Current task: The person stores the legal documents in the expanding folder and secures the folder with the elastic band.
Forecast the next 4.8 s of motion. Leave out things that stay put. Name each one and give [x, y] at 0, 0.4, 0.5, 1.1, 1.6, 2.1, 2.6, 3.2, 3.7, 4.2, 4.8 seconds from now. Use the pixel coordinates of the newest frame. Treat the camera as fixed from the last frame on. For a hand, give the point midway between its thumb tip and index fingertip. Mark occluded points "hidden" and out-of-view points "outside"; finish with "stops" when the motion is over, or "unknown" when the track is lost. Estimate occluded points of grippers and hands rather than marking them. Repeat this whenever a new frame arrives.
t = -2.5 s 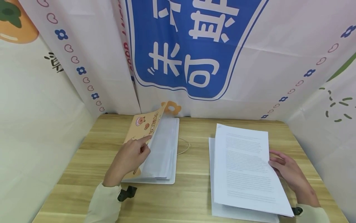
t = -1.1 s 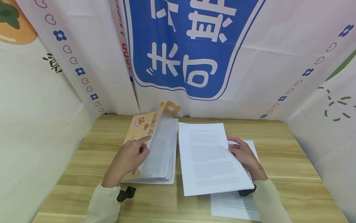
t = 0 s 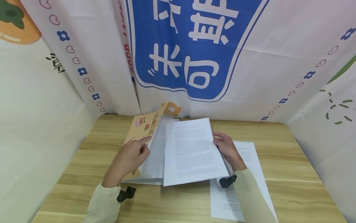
white printed document: [193, 151] [191, 147] [191, 145] [186, 142] [186, 143] [187, 146] [183, 141] [172, 145] [166, 146] [163, 148] [161, 149]
right hand: [208, 136] [206, 134] [206, 133] [203, 132] [202, 133] [201, 134] [200, 132] [191, 135] [181, 139] [173, 143] [168, 146]

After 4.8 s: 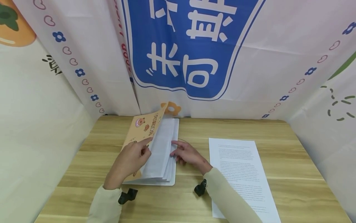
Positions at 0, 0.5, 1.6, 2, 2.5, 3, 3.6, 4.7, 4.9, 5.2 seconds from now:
white printed document: [240, 177] [240, 177] [240, 177] [239, 177] [238, 177] [234, 177] [228, 178] [200, 162] [195, 159] [191, 152]
left hand: [146, 144] [145, 144] [148, 149] [149, 150] [150, 151] [150, 152] stops
right hand: [168, 146] [169, 147] [240, 162] [250, 173] [253, 173] [251, 174] [246, 169] [217, 152] [212, 148] [207, 142]

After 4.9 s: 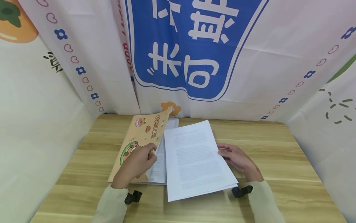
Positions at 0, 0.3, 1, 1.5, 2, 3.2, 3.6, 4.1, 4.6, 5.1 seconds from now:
white printed document: [195, 159] [191, 152] [179, 144] [172, 145] [169, 149] [170, 159] [173, 156] hidden hidden hidden
left hand: [152, 153] [152, 153] [152, 152] [154, 153] [158, 155] [161, 157] [164, 158] [167, 159] [156, 154] [155, 149]
right hand: [212, 149] [206, 142] [195, 138] [187, 140] [177, 141] [166, 143] [174, 143] [181, 143] [186, 141] [181, 143]

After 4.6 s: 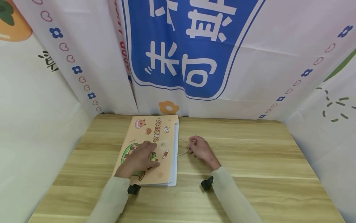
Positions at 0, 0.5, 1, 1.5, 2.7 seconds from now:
right hand: [184, 141] [179, 143] [170, 142] [163, 143] unknown

